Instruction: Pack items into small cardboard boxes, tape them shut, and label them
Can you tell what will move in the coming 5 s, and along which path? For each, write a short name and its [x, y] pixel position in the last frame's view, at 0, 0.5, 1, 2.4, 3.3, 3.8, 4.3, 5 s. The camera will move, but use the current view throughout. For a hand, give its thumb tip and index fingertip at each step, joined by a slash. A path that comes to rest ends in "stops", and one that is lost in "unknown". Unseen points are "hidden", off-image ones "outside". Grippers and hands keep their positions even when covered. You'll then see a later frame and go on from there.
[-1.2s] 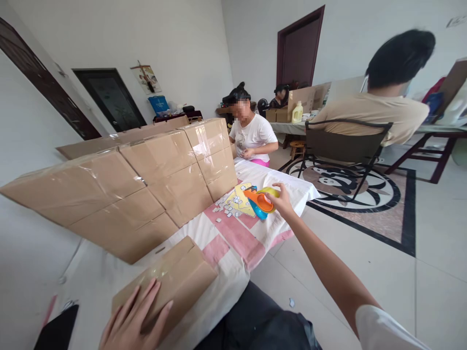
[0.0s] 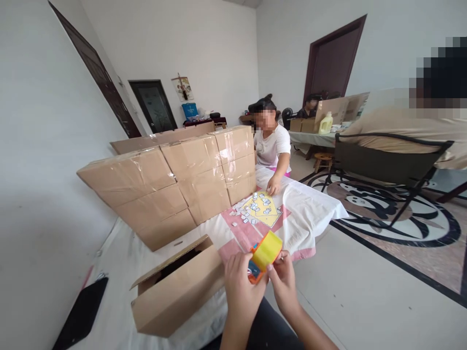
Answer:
tape dispenser with yellow roll: [264, 257] [272, 258] [268, 232] hidden [249, 229] stops
left hand: [262, 265]/[254, 259] [263, 271]/[266, 277] [260, 274]/[259, 288] [236, 259]/[240, 264] [247, 262]/[242, 271] stops
right hand: [267, 263]/[269, 253] [288, 253]/[270, 252] [288, 226]/[277, 239] unknown

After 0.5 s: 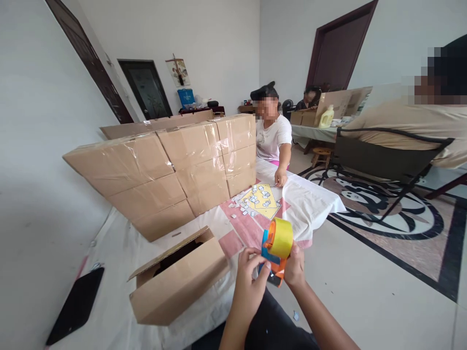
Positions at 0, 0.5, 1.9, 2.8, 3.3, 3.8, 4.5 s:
tape dispenser with yellow roll: [277, 249] [273, 224] hidden [252, 220] stops
left hand: [266, 261]/[269, 267] [263, 264]/[262, 277] [238, 249]/[241, 254] [248, 252]/[243, 261] stops
right hand: [291, 244]/[272, 242] [292, 218]/[279, 230] unknown

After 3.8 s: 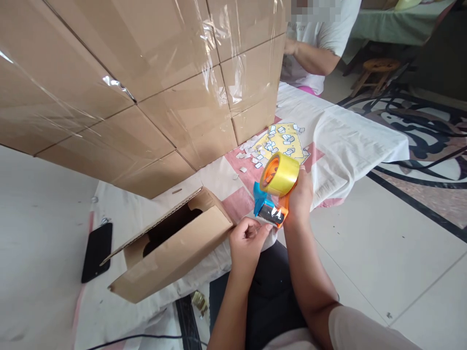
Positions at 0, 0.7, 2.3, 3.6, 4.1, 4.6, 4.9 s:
tape dispenser with yellow roll: [277, 189] [276, 189] [273, 189] [322, 188] [331, 148] [332, 144] [332, 144]
strip of clear tape: hidden hidden hidden hidden hidden [265, 252] [270, 268]
right hand: [301, 163]/[288, 164] [299, 164]/[287, 165] [294, 167]/[284, 163] [377, 157]/[341, 164] [334, 126]/[330, 134] [297, 236]/[283, 220] [274, 263]/[267, 268]

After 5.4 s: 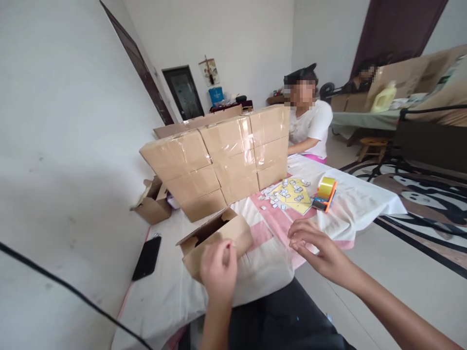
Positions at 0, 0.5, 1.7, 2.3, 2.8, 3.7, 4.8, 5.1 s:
strip of clear tape: [293, 255] [253, 247] [222, 232] [226, 220] [225, 227] hidden hidden hidden
left hand: [230, 242]/[230, 240] [225, 254]/[211, 232] [223, 252]/[214, 232] [222, 252]/[214, 232] [223, 253]/[213, 230] [234, 247]/[230, 226] stops
right hand: [292, 245]/[291, 250] [254, 237]/[256, 241] [218, 228]/[219, 228] [222, 212]/[226, 217] [221, 219]/[225, 223] [265, 201]/[262, 198] [275, 200]/[272, 201] [275, 192]/[277, 194]

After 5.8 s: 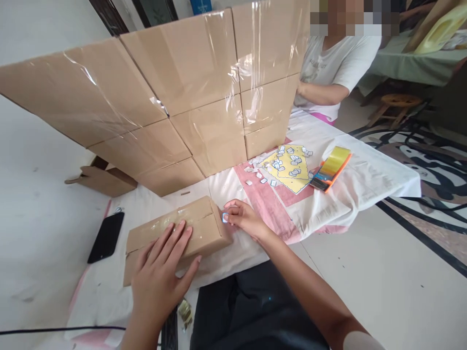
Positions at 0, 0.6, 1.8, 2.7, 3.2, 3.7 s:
right hand: [222, 216]/[225, 209] [219, 221]/[227, 216] [230, 235]/[224, 217] [226, 223]/[217, 221] [219, 219]/[217, 217] [218, 219]/[214, 218]

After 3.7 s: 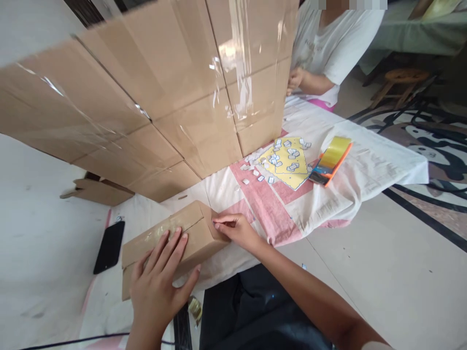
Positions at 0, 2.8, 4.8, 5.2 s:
small cardboard box: [174, 245] [329, 105] stops
small white label: [217, 226] hidden [351, 111] [351, 111]
open small cardboard box: [101, 190] [101, 190] hidden [150, 285]
purple packet: hidden hidden [153, 228] [255, 205]
left hand: [194, 262]/[187, 235] [224, 264]/[227, 256] unknown
right hand: [213, 224]/[209, 222] [340, 118]/[338, 114] [164, 228]/[171, 221] [264, 225]/[264, 211]

